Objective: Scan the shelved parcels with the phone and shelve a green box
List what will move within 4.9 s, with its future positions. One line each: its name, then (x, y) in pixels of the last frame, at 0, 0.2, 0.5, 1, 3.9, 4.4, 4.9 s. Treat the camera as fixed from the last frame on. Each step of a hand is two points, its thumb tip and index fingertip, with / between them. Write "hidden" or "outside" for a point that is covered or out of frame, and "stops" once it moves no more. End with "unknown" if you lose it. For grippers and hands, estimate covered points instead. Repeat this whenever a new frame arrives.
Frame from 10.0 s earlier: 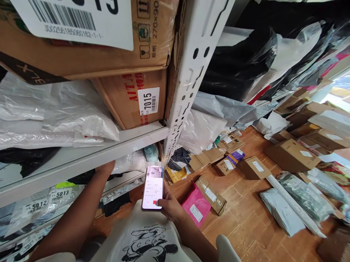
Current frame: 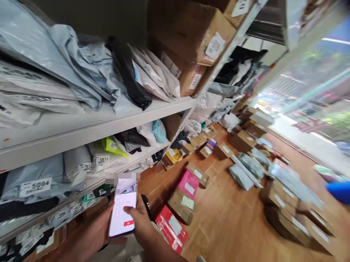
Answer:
smartphone: (124, 207) (117, 217) (125, 219) (125, 226) hidden (280, 207) (290, 209)
right hand: (124, 212)/(127, 195) (116, 224)/(123, 206) (128, 213)/(131, 203) (130, 228)/(132, 206) unknown

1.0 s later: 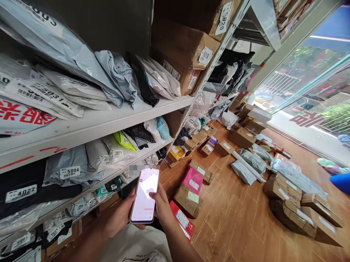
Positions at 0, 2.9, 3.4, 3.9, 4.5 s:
smartphone: (145, 196) hidden (274, 185) (283, 185) (304, 191)

